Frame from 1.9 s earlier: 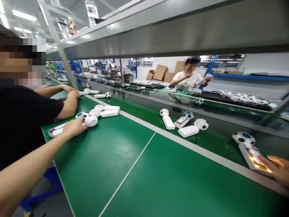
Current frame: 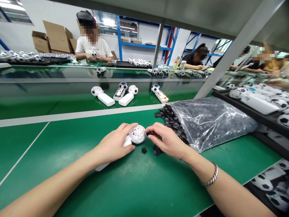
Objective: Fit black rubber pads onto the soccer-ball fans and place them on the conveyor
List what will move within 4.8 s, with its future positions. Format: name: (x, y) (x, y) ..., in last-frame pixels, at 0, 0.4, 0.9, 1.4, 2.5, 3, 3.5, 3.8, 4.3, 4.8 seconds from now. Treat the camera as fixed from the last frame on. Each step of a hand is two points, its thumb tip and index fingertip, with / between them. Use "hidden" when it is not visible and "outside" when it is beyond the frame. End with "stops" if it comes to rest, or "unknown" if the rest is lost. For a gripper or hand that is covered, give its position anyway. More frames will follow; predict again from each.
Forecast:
white soccer-ball handheld fan: (126, 143) (127, 142) (127, 141) (124, 141) (124, 136) (125, 134) (133, 129) (134, 132) stops
black rubber pad: (147, 134) (144, 140) (141, 139) (136, 141) (130, 145) (129, 143) hidden hidden hidden hidden
black rubber pad: (144, 150) (144, 150) (144, 150) (144, 150) (137, 147) (140, 143) (134, 146) (132, 148) (126, 147) (128, 148)
black rubber pad: hidden hidden hidden hidden hidden hidden (151, 129) (151, 133) (141, 145) (138, 149)
left hand: (133, 145)/(139, 125) (138, 146)/(138, 125) (139, 141)/(140, 126) (133, 142)/(134, 128) (144, 154)/(142, 130) (141, 145)/(142, 133) (137, 149)/(143, 131) (135, 151)/(144, 135) (135, 150)/(143, 138) (141, 153)/(144, 135)
right hand: (151, 137)/(145, 135) (146, 141)/(145, 141) (143, 140)/(147, 136) (145, 154)/(145, 148) (144, 148)/(137, 151) (141, 143)/(139, 130) (150, 131)/(149, 130) (151, 134)/(150, 131) (145, 146)/(141, 144) (143, 148)/(140, 150)

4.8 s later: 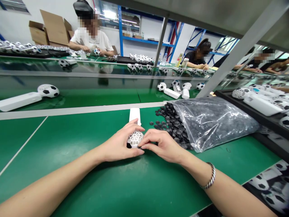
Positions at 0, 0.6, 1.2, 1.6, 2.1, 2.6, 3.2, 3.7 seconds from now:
black rubber pad: (140, 147) (139, 144) (114, 143) stops
black rubber pad: hidden hidden (140, 131) (128, 135) (127, 136) (125, 140) (127, 141) (124, 140)
left hand: (142, 151)/(145, 133) (142, 149)/(142, 134) (118, 145)/(126, 129) (116, 146)/(126, 131) (123, 146)/(127, 129) (123, 142)/(126, 128) stops
right hand: (144, 146)/(141, 148) (150, 124)/(150, 123) (143, 131)/(140, 132) (134, 136)/(128, 137) (130, 136)/(128, 137) (127, 140)/(126, 140) (130, 139)/(128, 139) (128, 138)/(127, 139)

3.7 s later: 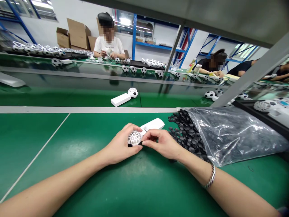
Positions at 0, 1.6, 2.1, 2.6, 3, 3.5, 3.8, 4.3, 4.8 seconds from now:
white soccer-ball handheld fan: (143, 131) (129, 98) (132, 97) stops
white soccer-ball handheld fan: hidden outside outside (73, 141) (132, 143) (134, 170) (130, 143) (138, 148) (137, 145)
black rubber pad: hidden hidden hidden hidden hidden (164, 132) (166, 134) (151, 151) (151, 149)
left hand: (139, 145)/(142, 132) outside unknown
right hand: (144, 142)/(143, 143) (120, 96)/(124, 95) (172, 118)/(169, 116) (172, 130)/(169, 132) (173, 129)/(168, 129) (166, 135)/(163, 130) (169, 135)/(168, 134) (154, 151)/(157, 150) (155, 145)/(160, 138)

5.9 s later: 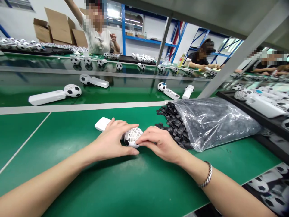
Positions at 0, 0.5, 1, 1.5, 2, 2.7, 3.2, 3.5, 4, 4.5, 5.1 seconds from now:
white soccer-ball handheld fan: (121, 132) (123, 130) (127, 131) (124, 129) (126, 128) (135, 128) (134, 128) (134, 128) (134, 127) (135, 127) (135, 131)
black rubber pad: (137, 144) (137, 142) (136, 142) (135, 143) (135, 144) (125, 144) (124, 144) (124, 144) (124, 144) (125, 144) hidden
black rubber pad: hidden hidden hidden hidden hidden hidden (151, 127) (138, 145) (135, 144) (136, 143) (119, 139)
left hand: (136, 152)/(138, 126) (137, 145)/(139, 128) (138, 144)/(139, 128) (137, 145)/(139, 127) (139, 149)/(137, 129) (135, 149)/(142, 132) (137, 149)/(141, 132) (136, 151)/(141, 131) (136, 148)/(140, 133) (140, 148)/(138, 131) (126, 145)/(133, 128)
right hand: (141, 144)/(136, 145) (137, 143)/(141, 133) (137, 143)/(139, 129) (137, 143)/(136, 129) (157, 125)/(155, 124) (160, 121)/(160, 123) (153, 128)/(148, 127) (142, 144)/(140, 145) (137, 144)/(140, 143) (154, 126)/(152, 125) (144, 136)/(139, 137)

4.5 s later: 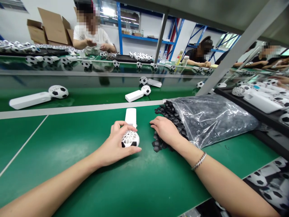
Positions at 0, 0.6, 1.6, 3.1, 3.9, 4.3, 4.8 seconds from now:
white soccer-ball handheld fan: (131, 128) (130, 132) (101, 133) (139, 89) stops
black rubber pad: (134, 143) (117, 139) hidden hidden hidden hidden hidden
black rubber pad: hidden hidden hidden hidden (151, 126) (137, 140) (135, 141)
left hand: (138, 149)/(136, 131) (124, 145)/(130, 128) (123, 141)/(123, 126) unknown
right hand: (153, 125)/(151, 124) (141, 136)/(137, 137) (135, 135)/(130, 125) (161, 122)/(160, 121) (153, 127)/(150, 126) (140, 140)/(137, 142) (137, 141)/(137, 128)

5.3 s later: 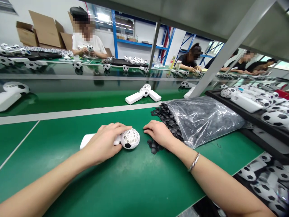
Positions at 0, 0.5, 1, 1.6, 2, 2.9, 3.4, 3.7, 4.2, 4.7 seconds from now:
white soccer-ball handheld fan: (114, 140) (116, 133) (117, 132) (124, 128) (126, 129) (126, 128) (132, 130) (129, 128) (131, 132) (134, 135)
black rubber pad: (128, 145) (122, 143) (122, 142) hidden hidden hidden hidden hidden hidden hidden
black rubber pad: hidden (140, 139) (133, 144) (128, 144) (123, 145) hidden hidden hidden hidden hidden
black rubber pad: hidden hidden hidden (153, 130) (142, 137) (133, 143) (133, 146) (127, 143) hidden hidden
black rubber pad: hidden hidden hidden hidden hidden hidden hidden hidden (145, 130) (131, 145)
left hand: (121, 142)/(133, 129) (122, 145)/(133, 128) (132, 146)/(133, 130) (133, 146)/(134, 130) (128, 147)/(136, 134) (131, 145)/(135, 134) (134, 148)/(135, 136) (133, 144)/(129, 130) (126, 148)/(129, 130) (127, 151)/(133, 135)
right hand: (145, 131)/(144, 131) (142, 138)/(141, 139) (134, 144)/(138, 140) (153, 130)/(153, 131) (144, 139)/(136, 138) (132, 145)/(140, 140) (146, 130)/(149, 131) (161, 127)/(161, 130) (147, 131)/(143, 129) (133, 148)/(133, 147)

